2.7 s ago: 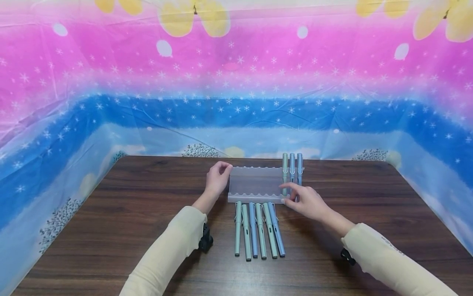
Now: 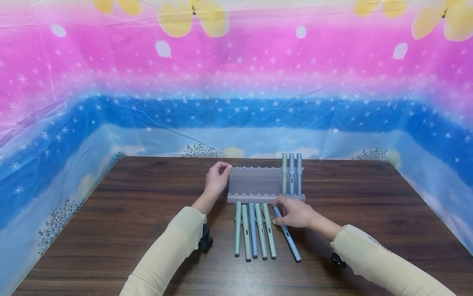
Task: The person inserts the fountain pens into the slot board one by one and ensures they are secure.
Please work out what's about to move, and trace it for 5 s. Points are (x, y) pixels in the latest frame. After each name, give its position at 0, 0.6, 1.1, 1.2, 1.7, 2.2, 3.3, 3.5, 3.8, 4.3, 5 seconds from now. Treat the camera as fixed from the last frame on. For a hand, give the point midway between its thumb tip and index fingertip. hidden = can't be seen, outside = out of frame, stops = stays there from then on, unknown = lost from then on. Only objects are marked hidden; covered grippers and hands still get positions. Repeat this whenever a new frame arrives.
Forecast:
blue fountain pen: (287, 234) (287, 232) (285, 226) (285, 224) (284, 215) (284, 202) (282, 180) (282, 176) (281, 171) (279, 171) (278, 174)
right hand: (267, 210) (269, 206) (268, 199) (268, 198) (269, 189) (270, 177) (271, 156) (272, 153) (273, 149) (272, 151) (270, 158)

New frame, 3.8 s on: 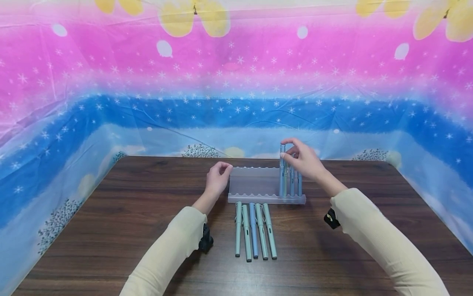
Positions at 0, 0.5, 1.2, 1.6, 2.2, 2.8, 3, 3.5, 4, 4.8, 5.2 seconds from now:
right hand: (274, 149) (273, 151) (271, 158) (271, 158) (270, 161) (270, 160) (270, 160) (271, 160) (271, 159) (269, 175) (266, 185)

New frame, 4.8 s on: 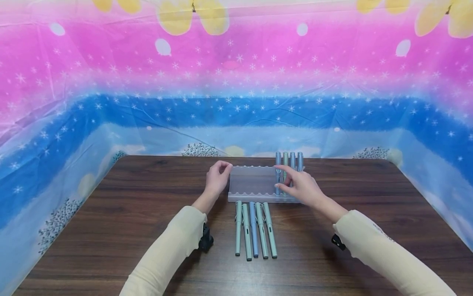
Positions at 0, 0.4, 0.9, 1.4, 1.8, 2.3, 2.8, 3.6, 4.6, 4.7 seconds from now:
pale green fountain pen: (270, 230) (270, 230) (270, 230) (270, 230) (270, 230) (271, 232) (271, 233) (280, 235) (278, 230) (278, 228)
right hand: (269, 174) (266, 184) (264, 194) (260, 203) (259, 204) (259, 206) (262, 208) (265, 208) (264, 201) (264, 199)

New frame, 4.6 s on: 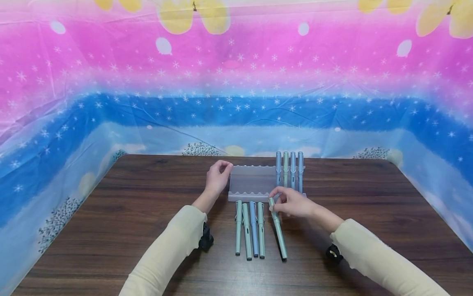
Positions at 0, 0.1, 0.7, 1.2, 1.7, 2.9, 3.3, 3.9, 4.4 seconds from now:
pale green fountain pen: (278, 229) (278, 228) (279, 214) (279, 200) (279, 191) (276, 171) (275, 170) (273, 173) (273, 173)
right hand: (264, 200) (264, 198) (267, 187) (268, 176) (268, 167) (268, 152) (268, 151) (267, 158) (266, 157)

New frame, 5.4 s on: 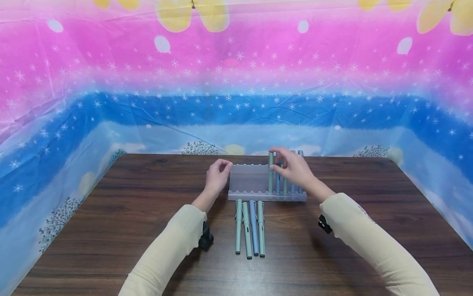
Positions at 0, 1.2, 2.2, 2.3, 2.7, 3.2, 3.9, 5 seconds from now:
right hand: (264, 158) (262, 158) (263, 157) (263, 157) (263, 157) (262, 164) (261, 177) (260, 194)

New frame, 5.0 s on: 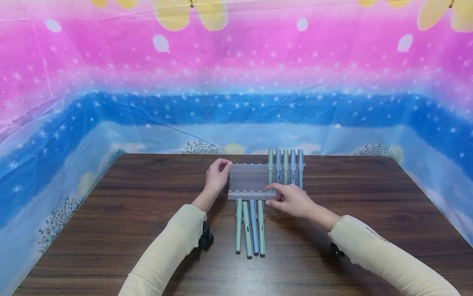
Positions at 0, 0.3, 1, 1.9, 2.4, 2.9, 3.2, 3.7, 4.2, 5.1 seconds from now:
pale green fountain pen: (262, 229) (262, 229) (262, 229) (262, 229) (263, 230) (273, 234) (276, 232) (279, 233) (278, 229) (274, 218)
right hand: (260, 194) (259, 197) (258, 200) (255, 202) (255, 204) (255, 209) (255, 210) (256, 211) (256, 204) (257, 191)

